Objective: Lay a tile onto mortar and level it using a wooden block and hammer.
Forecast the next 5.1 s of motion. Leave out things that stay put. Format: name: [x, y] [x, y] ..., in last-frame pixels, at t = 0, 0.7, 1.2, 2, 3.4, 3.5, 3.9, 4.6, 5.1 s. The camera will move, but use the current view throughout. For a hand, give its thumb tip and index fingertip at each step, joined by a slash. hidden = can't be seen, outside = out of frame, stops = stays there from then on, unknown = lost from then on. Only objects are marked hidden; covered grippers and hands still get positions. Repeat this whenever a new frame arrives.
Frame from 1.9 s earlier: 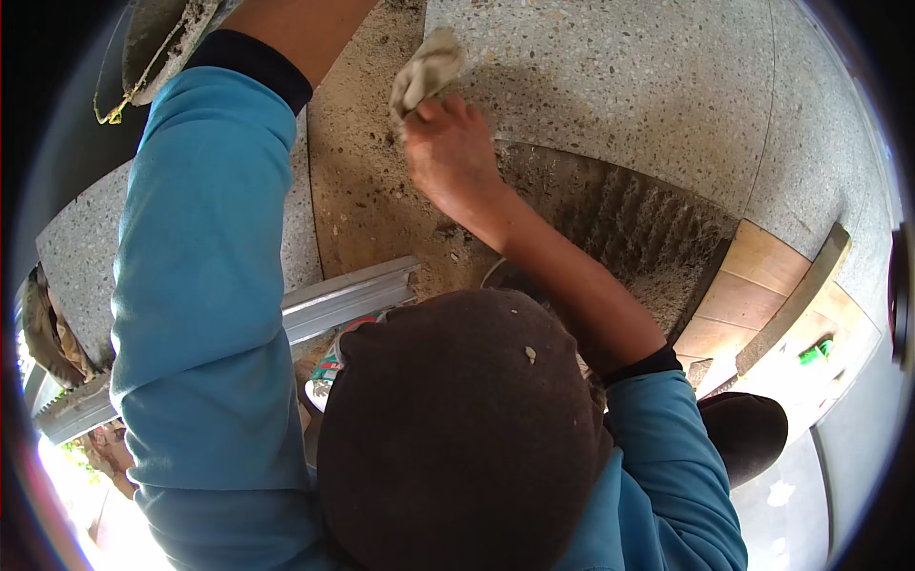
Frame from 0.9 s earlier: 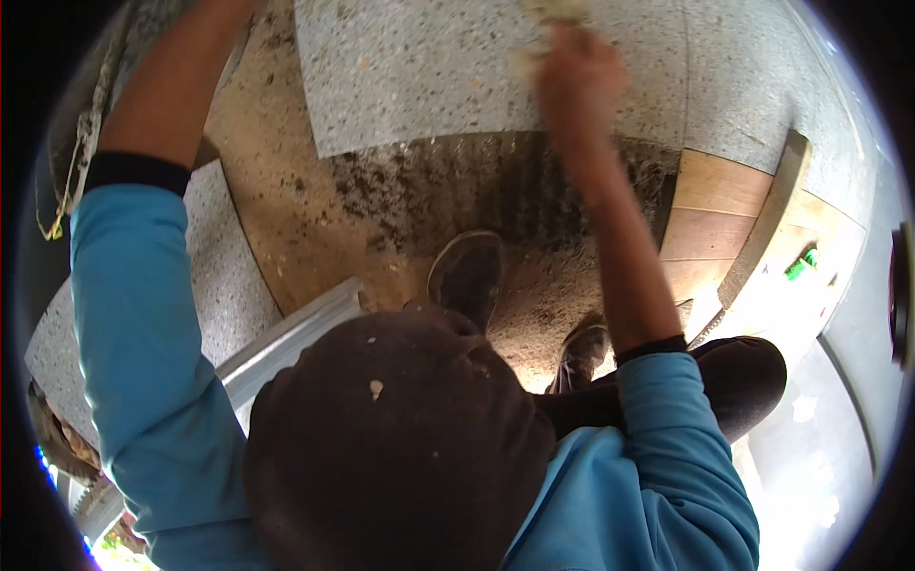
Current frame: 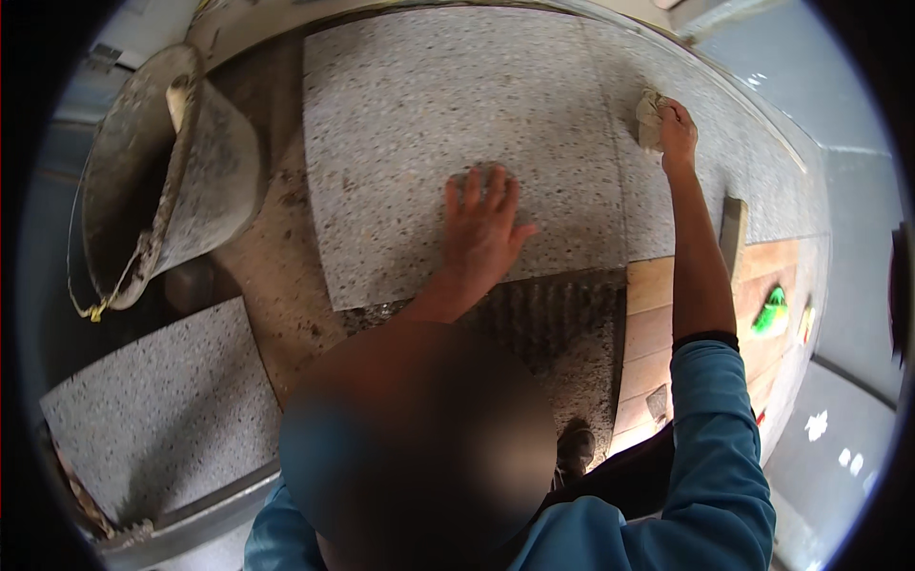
dirty beige rag: [650, 120] [342, 165] [544, 73] [390, 42] [726, 411] [711, 420] [694, 418] stops
left hand: [530, 224]/[513, 182] [541, 229]/[524, 178] [528, 224]/[501, 168] [512, 212]/[478, 152] [530, 216]/[509, 160] [504, 202]/[472, 144] [464, 208]/[416, 148] [306, 181]/[274, 174] [272, 175]/[264, 177]
right hand: [664, 106]/[661, 98] [317, 213]/[318, 207] [583, 67]/[572, 56] [395, 68]/[389, 61] [739, 393]/[736, 385] [729, 403]/[727, 400] [706, 406]/[706, 405] [707, 402]/[707, 404] [715, 400]/[717, 401]

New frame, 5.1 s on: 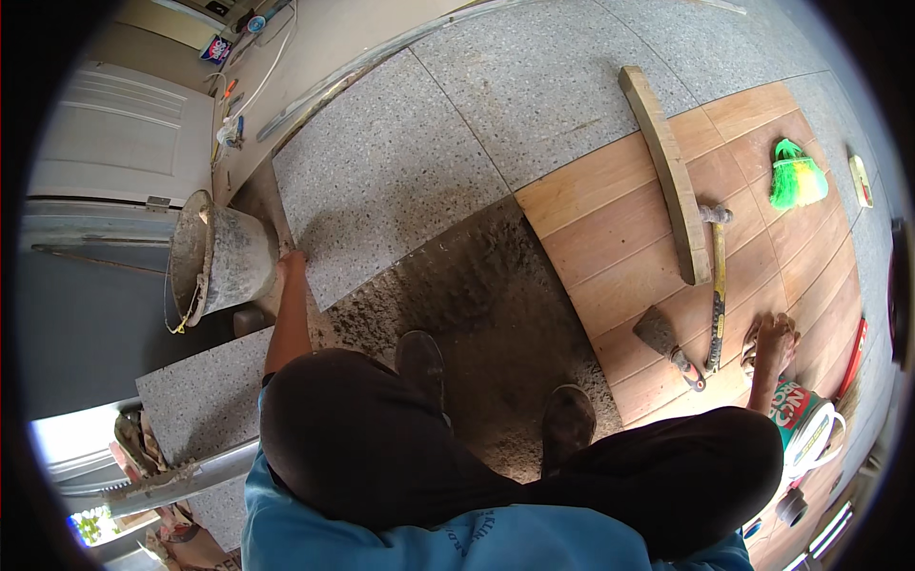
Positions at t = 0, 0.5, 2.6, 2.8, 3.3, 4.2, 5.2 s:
long wooden block: [671, 171] [671, 171] [671, 171] [671, 171] [671, 171] [671, 171] [664, 150]
grey speckled tile: [379, 171] [407, 172] [404, 183] [402, 166] [404, 165] [408, 167] [411, 162]
left hand: [307, 241]/[305, 244] [307, 241]/[305, 246] [293, 247]/[295, 249] [301, 236]/[303, 240] [305, 237]/[307, 235] [303, 210]/[304, 214] [309, 203]/[302, 207]
right hand: [777, 322]/[783, 325] [656, 210]/[657, 204] [537, 185]/[542, 187] [544, 196]/[547, 197] [548, 200]/[552, 201] [602, 207]/[600, 191] [672, 182]/[679, 164]

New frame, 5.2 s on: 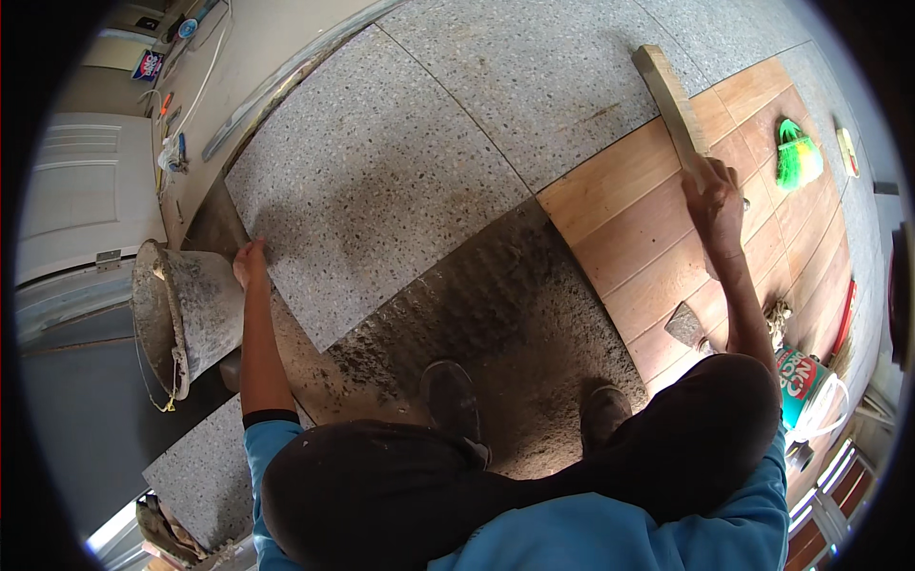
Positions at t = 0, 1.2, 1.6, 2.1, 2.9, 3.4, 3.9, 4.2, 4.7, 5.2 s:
long wooden block: [689, 147] [540, 52] [485, 69] [485, 69] [485, 69] [485, 69] [533, 57] [536, 101] [529, 123] [512, 134]
left hand: [262, 236]/[255, 241] [418, 117]/[412, 84] [521, 224]/[522, 180] [521, 223]/[518, 180] [393, 45]/[370, 35] [400, 47]/[379, 35] [544, 53]/[526, 32] [572, 81]/[554, 58] [562, 104]/[548, 85] [538, 122]/[522, 105]
right hand: [689, 175]/[695, 155] [610, 36]/[597, 17] [652, 113]/[661, 82] [660, 163]/[657, 128] [647, 157]/[658, 134] [647, 157]/[657, 136] [644, 153]/[655, 133] [648, 155]/[658, 139] stops

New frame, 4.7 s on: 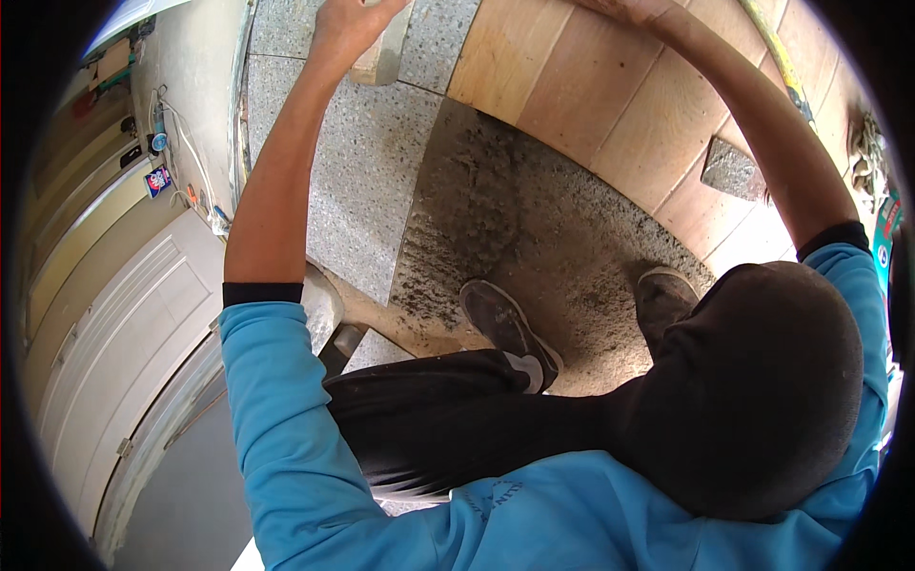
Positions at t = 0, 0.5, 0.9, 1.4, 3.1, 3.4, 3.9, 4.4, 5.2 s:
long wooden block: [386, 40] [386, 58] [379, 73] [404, 47] [274, 1] [277, 22] [300, 139] [307, 155] [318, 166]
left hand: outside [400, 28]/[382, 22] [395, 49]/[374, 38] outside [276, 9]/[261, 9] [276, 33]/[260, 30] [300, 201]/[285, 193] [312, 185]/[294, 176] [322, 171]/[304, 169]
right hand: outside outside outside outside outside outside outside outside [770, 31]/[773, 21]

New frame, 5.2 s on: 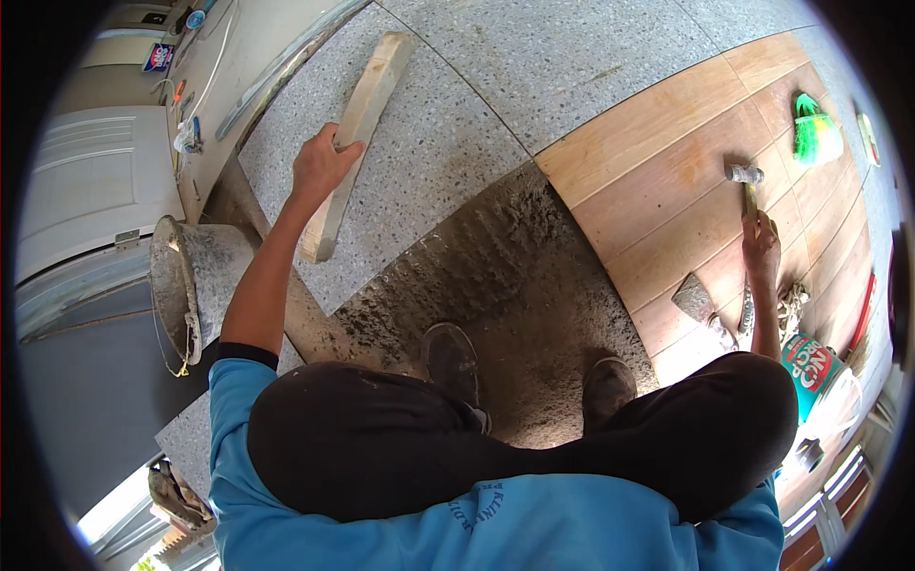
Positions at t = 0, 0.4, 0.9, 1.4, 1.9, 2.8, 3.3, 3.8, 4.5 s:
yellow-handled hammer: [753, 240] [760, 230] [513, 67] [385, 112] [378, 113] [372, 118] [367, 117] [371, 114] [360, 115]
right hand: [751, 217]/[755, 211] [753, 199]/[757, 207] [473, 49]/[488, 49] [394, 126]/[397, 107] [379, 126]/[382, 105] [375, 135]/[374, 111] [369, 137]/[369, 109] [372, 134]/[373, 106] [379, 130]/[380, 105]

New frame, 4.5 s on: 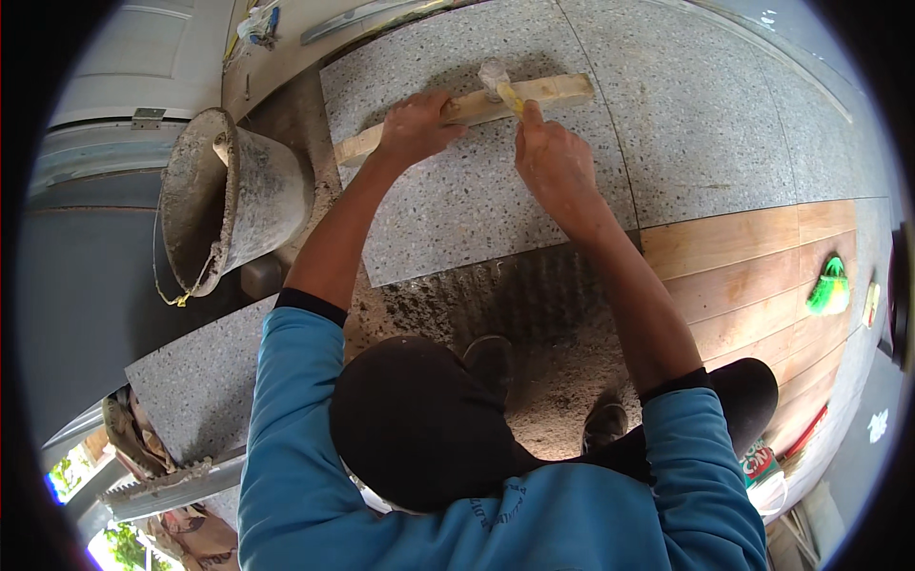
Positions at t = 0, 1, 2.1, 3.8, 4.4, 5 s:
long wooden block: [462, 113] [457, 106] [460, 103] [449, 100] [492, 201] [491, 202]
yellow-handled hammer: [526, 117] [510, 109] [534, 113] [525, 152] [567, 236] [563, 249]
left hand: [466, 128]/[447, 98] [449, 121]/[436, 97] [450, 121]/[436, 97] [449, 118]/[435, 92] [474, 224]/[458, 201] [476, 225]/[460, 202]
right hand: [528, 137]/[536, 111] [507, 128]/[517, 93] [520, 119]/[533, 98] [521, 167]/[533, 134] [552, 248]/[568, 208] [555, 262]/[567, 223]

